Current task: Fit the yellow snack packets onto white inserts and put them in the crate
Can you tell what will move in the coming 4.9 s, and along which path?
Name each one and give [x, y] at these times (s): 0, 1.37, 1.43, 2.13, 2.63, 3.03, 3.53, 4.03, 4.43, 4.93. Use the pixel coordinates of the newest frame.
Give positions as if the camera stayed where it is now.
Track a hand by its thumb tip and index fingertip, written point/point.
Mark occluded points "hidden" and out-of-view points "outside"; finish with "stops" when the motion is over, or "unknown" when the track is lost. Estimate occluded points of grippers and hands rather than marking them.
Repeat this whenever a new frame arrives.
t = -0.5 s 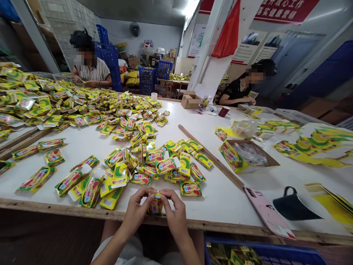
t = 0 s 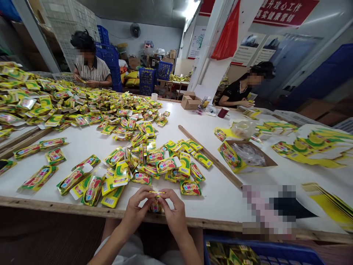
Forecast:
yellow snack packet: [168, 165] [169, 165] [170, 163] [159, 201] [162, 200] [161, 202] [161, 203] hidden hidden hidden
yellow snack packet: [149, 170] [149, 170] [149, 170] [149, 170] [149, 170] [149, 170] [149, 170] [155, 172] [160, 197] [159, 200]
left hand: [153, 199]/[157, 197] [164, 176]/[167, 162] [167, 172]/[170, 158] [159, 201]/[164, 192] [160, 191]/[162, 182] [161, 191]/[163, 188] [160, 196]/[163, 189] [150, 174]/[158, 171] [152, 192]/[159, 185] [157, 190]/[159, 186]
right hand: [161, 197]/[159, 198] [229, 232]/[229, 231] [223, 231]/[221, 229] [167, 201]/[166, 190] [170, 187]/[167, 185] [167, 191]/[164, 190] [165, 195]/[163, 191] [198, 209]/[197, 213] [166, 189]/[170, 182] [166, 188]/[164, 185]

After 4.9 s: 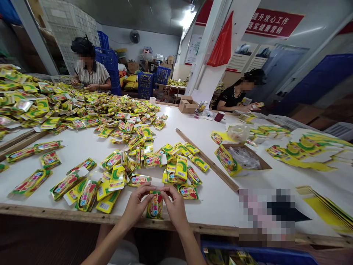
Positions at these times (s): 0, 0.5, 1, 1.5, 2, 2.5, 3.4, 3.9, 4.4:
yellow snack packet: [140, 180] [140, 180] [140, 180] [150, 185] [157, 205] [158, 205] [221, 233] hidden hidden
yellow snack packet: [117, 177] [117, 177] [117, 177] [117, 177] [117, 177] [117, 177] [120, 177] [144, 197] [160, 205]
left hand: [154, 194]/[156, 189] [155, 194]/[156, 192] [154, 198]/[158, 195] [152, 193]/[154, 177] [154, 196]/[157, 194] [156, 195]/[158, 194] [130, 185]/[125, 174] [137, 189]/[142, 189] [157, 198]/[157, 187]
right hand: [162, 191]/[161, 189] [161, 194]/[159, 193] [161, 198]/[158, 197] [201, 223]/[200, 224] [163, 196]/[160, 193] [162, 195]/[160, 194] [219, 218]/[216, 216] [170, 205]/[170, 198] [166, 200]/[164, 192]

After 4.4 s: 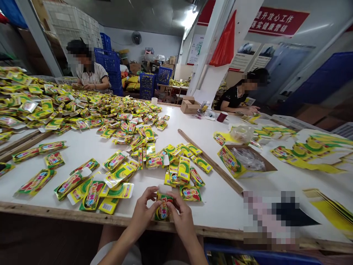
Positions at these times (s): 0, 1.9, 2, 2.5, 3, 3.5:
yellow snack packet: [121, 174] [125, 172] [124, 173] [158, 209] [166, 207] [169, 208]
left hand: [160, 200]/[159, 189] [124, 179]/[121, 168] [122, 177]/[121, 168] [154, 198]/[154, 185] [162, 199]/[165, 197] [164, 197]/[167, 195]
right hand: [169, 202]/[167, 193] [228, 231]/[229, 231] unknown

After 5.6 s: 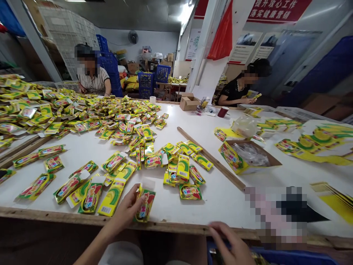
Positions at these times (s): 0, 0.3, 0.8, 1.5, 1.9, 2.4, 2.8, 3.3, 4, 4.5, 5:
yellow snack packet: [145, 204] [157, 206] [154, 207] [153, 207] [152, 211] hidden hidden hidden hidden hidden hidden
yellow snack packet: [111, 199] [111, 199] [111, 199] [111, 199] [111, 199] [112, 194] [151, 212] [152, 208] [150, 209] [177, 222] hidden
left hand: [145, 197]/[147, 185] [156, 199]/[153, 187] [154, 196]/[156, 195] [154, 194]/[156, 194] [152, 200]/[155, 196] [124, 194]/[120, 186] [152, 202]/[148, 188] [153, 192]/[153, 181] [155, 192]/[156, 192] [146, 191]/[149, 184] [124, 175]/[125, 168]

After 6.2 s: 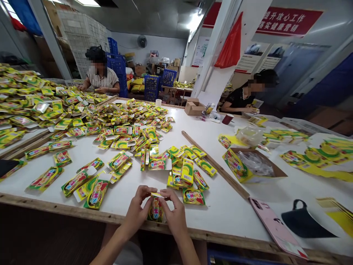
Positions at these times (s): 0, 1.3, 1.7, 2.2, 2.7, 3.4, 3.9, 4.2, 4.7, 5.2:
yellow snack packet: [156, 207] [158, 208] [165, 214] hidden hidden hidden hidden hidden hidden hidden
yellow snack packet: [143, 159] [143, 159] [143, 159] [140, 160] [160, 189] [161, 207] [157, 208] [158, 207] [191, 221] hidden
yellow snack packet: [158, 163] [158, 163] [158, 163] [158, 163] [158, 163] [158, 163] [158, 163] [158, 163] [158, 163] [159, 175]
left hand: [153, 196]/[155, 193] [154, 199]/[157, 198] [160, 205]/[162, 205] [143, 167]/[140, 164] [160, 214]/[163, 202] [159, 198]/[160, 192] [158, 196]/[160, 195] [158, 192]/[160, 193] [156, 188]/[159, 180] [158, 177]/[162, 168]
right hand: [161, 196]/[159, 194] [160, 200]/[160, 200] [170, 205]/[167, 207] [227, 239]/[226, 239] [164, 197]/[163, 189] [166, 194]/[163, 195] [163, 196]/[160, 195] [163, 191]/[161, 193] [197, 211]/[193, 209] unknown

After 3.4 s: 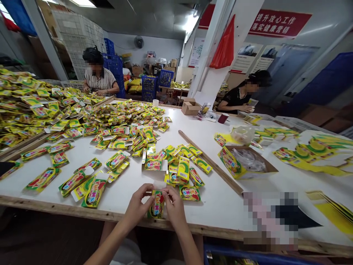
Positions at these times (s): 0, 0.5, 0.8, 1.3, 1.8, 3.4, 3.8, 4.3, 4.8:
yellow snack packet: [157, 204] [153, 204] [154, 204] [186, 215] hidden hidden hidden hidden hidden
yellow snack packet: [154, 165] [154, 165] [154, 165] [154, 165] [155, 172] [146, 203] [147, 202] [167, 211] hidden
left hand: [155, 195]/[157, 190] [155, 193]/[156, 192] [155, 190]/[157, 190] [153, 186]/[155, 178] [155, 175]/[159, 166] [150, 192]/[152, 191] [151, 190]/[152, 191] [140, 185]/[142, 180] [121, 163]/[111, 153]
right hand: [163, 192]/[160, 193] [159, 193]/[157, 192] [160, 189]/[158, 191] [192, 206]/[189, 205] unknown

